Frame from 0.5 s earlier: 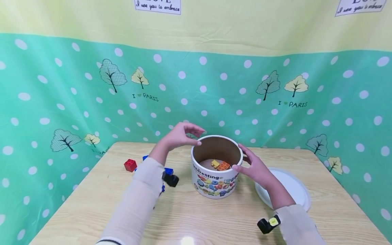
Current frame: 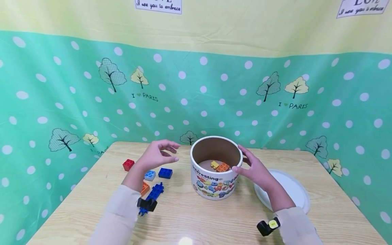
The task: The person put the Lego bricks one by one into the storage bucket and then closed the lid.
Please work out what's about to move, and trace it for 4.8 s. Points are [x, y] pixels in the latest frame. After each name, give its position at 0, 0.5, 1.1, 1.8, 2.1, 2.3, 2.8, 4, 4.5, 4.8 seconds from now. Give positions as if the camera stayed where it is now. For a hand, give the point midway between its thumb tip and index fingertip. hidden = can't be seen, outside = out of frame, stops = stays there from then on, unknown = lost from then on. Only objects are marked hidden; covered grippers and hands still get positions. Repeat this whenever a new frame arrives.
red square Lego brick: [128, 165] [128, 165] [128, 165] [128, 165] [128, 165] [128, 165] [129, 165] [123, 164] [133, 163] [143, 162]
left hand: [176, 153] [159, 164] [136, 172] [118, 170] [119, 169] [122, 167] [126, 165] [122, 164] [131, 163] [141, 161]

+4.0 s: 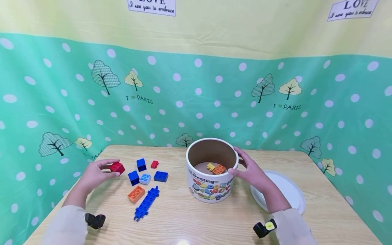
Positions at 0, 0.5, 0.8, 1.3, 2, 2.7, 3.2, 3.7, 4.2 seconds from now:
red square Lego brick: [117, 168] [127, 167] [138, 165] [154, 160] [171, 154] [182, 148] [195, 144] [205, 140] [213, 138]
left hand: [116, 168] [125, 166] [136, 164] [153, 159] [170, 153] [183, 149] [196, 144] [206, 140] [213, 137]

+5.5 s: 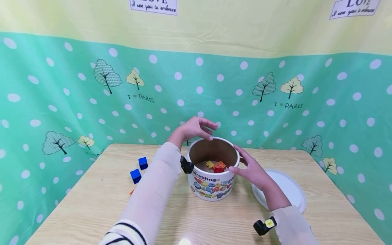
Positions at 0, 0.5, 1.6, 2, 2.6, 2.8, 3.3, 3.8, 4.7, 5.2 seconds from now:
left hand: [213, 133] [189, 138] [156, 154] [145, 161] [128, 174] [125, 177] [124, 181] [126, 186] [135, 192] [140, 193]

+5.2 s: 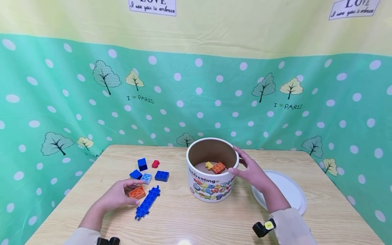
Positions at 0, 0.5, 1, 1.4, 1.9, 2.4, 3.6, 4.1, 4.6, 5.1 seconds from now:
orange Lego brick: [137, 193] [136, 194] [136, 189] [140, 185] [147, 179] [156, 172] [180, 152] [192, 146] [203, 139] [212, 137]
left hand: [139, 194] [137, 196] [139, 191] [141, 186] [147, 182] [157, 174] [182, 154] [193, 147] [204, 140] [211, 138]

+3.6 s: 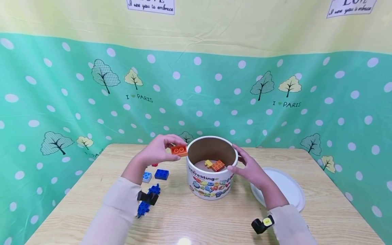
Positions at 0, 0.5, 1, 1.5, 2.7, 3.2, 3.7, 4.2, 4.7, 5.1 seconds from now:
orange Lego brick: [179, 150] [190, 144] [201, 137] [209, 135] [208, 170] stops
left hand: [181, 152] [192, 145] [203, 138] [210, 137] [216, 136] [206, 132] [195, 139] [182, 145] [165, 159] [154, 176]

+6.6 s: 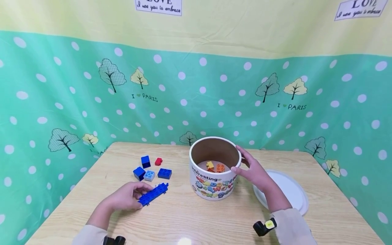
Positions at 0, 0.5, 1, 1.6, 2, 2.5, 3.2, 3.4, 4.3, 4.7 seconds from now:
long blue Lego chassis piece: [153, 195] [156, 194] [157, 196] [158, 189] [164, 176] [178, 157] [197, 145] [202, 144] [214, 139] [217, 140]
left hand: [144, 201] [146, 201] [144, 199] [145, 191] [150, 179] [163, 159] [184, 145] [189, 143] [202, 134] [207, 134]

